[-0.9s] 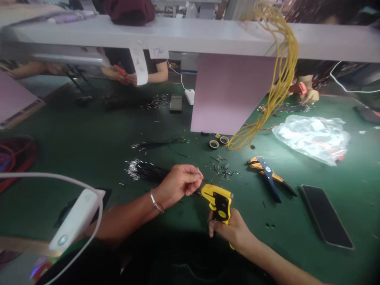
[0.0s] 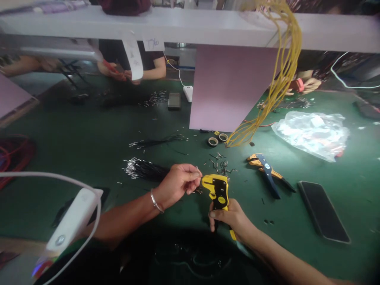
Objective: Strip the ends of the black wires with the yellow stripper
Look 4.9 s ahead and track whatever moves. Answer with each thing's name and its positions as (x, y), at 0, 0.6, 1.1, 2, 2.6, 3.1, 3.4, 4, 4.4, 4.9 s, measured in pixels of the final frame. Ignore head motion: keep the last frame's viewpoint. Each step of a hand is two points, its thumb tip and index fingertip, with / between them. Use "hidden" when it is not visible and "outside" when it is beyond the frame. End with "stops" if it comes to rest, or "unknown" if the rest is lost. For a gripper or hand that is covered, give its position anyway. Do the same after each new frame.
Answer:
yellow and black wire stripper: (220, 196) (218, 193) (220, 195) (222, 194) (233, 190) (222, 197) (219, 199) stops
short black wire with metal tip: (200, 175) (200, 176) (197, 173) (198, 172) (193, 164) (197, 169) (198, 170) (200, 174) stops
left hand: (202, 177)/(201, 177) (200, 174)/(200, 175) (200, 173)/(199, 174) (199, 173)/(199, 174) (194, 165)/(194, 166) (198, 170)/(198, 171) (199, 171)/(199, 173) (201, 176)/(200, 176) (202, 176)/(201, 177) (200, 174)/(199, 175)
right hand: (211, 214)/(211, 216) (209, 210)/(209, 212) (211, 216)/(211, 218) (212, 216)/(212, 218) (219, 206)/(217, 204) (211, 216)/(207, 211) (207, 217)/(206, 215) (206, 216)/(210, 216) stops

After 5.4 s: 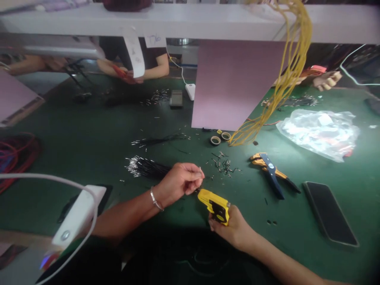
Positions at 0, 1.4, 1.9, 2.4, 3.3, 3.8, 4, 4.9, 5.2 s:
yellow and black wire stripper: (218, 211) (226, 198) (216, 209) (211, 213) stops
short black wire with metal tip: (203, 176) (188, 157) (189, 157) (190, 159) (201, 183) (210, 189) (208, 189) (203, 182) (207, 187)
left hand: (202, 176)/(200, 176) (189, 158)/(189, 159) (193, 158)/(190, 159) (194, 160)/(193, 162) (205, 176)/(202, 178) (213, 191)/(208, 192) (212, 191)/(208, 193) (206, 177)/(203, 178) (213, 187)/(208, 188)
right hand: (208, 219)/(211, 219) (216, 212)/(217, 212) (227, 216)/(220, 203) (220, 219)/(215, 204) (206, 189)/(203, 195) (211, 190)/(208, 197) (211, 189)/(209, 196) (211, 194)/(208, 199) (210, 189)/(209, 193)

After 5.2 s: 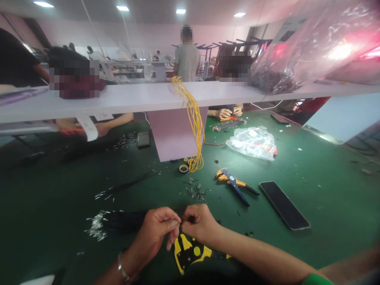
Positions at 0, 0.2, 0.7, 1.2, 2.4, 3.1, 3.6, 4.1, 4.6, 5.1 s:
short black wire with metal tip: (180, 223) (181, 224) (176, 217) (181, 223) (184, 224) (186, 225) (187, 229) (185, 227) stops
left hand: (182, 221)/(180, 225) (182, 222)/(180, 225) (170, 205)/(170, 216) (183, 224)/(180, 232) (188, 226)/(178, 236) (186, 231)/(182, 239) (187, 233)/(184, 240) (183, 230)/(184, 232) stops

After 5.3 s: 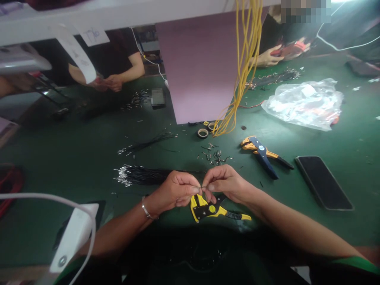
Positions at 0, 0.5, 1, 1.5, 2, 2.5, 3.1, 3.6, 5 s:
short black wire with metal tip: (201, 188) (201, 189) (203, 191) (204, 190) (203, 188) (200, 185) (200, 184) (195, 182) (194, 177)
left hand: (200, 191)/(199, 193) (202, 192)/(199, 195) (205, 196)/(197, 203) (205, 197)/(198, 204) (203, 195)/(200, 199) (198, 189)/(198, 189) (197, 188)/(198, 188) (196, 182)/(196, 183) (194, 176)/(193, 178)
right hand: (207, 189)/(204, 189) (204, 189)/(204, 189) (207, 191)/(207, 195) (207, 190)/(208, 195) (208, 188)/(207, 191) (206, 184)/(205, 186) (207, 184)/(203, 184) (217, 173)/(212, 165) unknown

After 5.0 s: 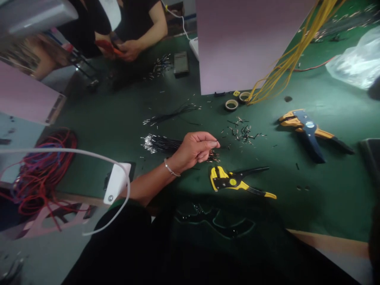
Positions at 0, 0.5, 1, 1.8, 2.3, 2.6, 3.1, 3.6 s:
short black wire with metal tip: (218, 146) (219, 146) (225, 151) (226, 157) (227, 165) (228, 169) (231, 166) (221, 155)
left hand: (218, 144)/(217, 146) (218, 146)/(219, 147) (222, 153)/(225, 152) (224, 161)/(227, 165) (226, 173)/(224, 176) (225, 177)/(225, 178) (227, 171)/(230, 169) (223, 159)/(228, 156)

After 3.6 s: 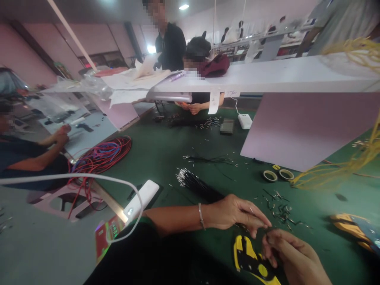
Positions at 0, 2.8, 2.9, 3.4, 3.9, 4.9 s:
short black wire with metal tip: (261, 223) (258, 220) (258, 219) (264, 234) (264, 233) (259, 214)
left hand: (266, 229)/(270, 229) (258, 227)/(261, 229) (258, 227)/(262, 229) (266, 244)/(267, 247) (263, 240)/(265, 242) (259, 215)/(261, 218)
right hand: (266, 234)/(265, 246) (260, 246)/(253, 251) (260, 243)/(255, 247) unknown

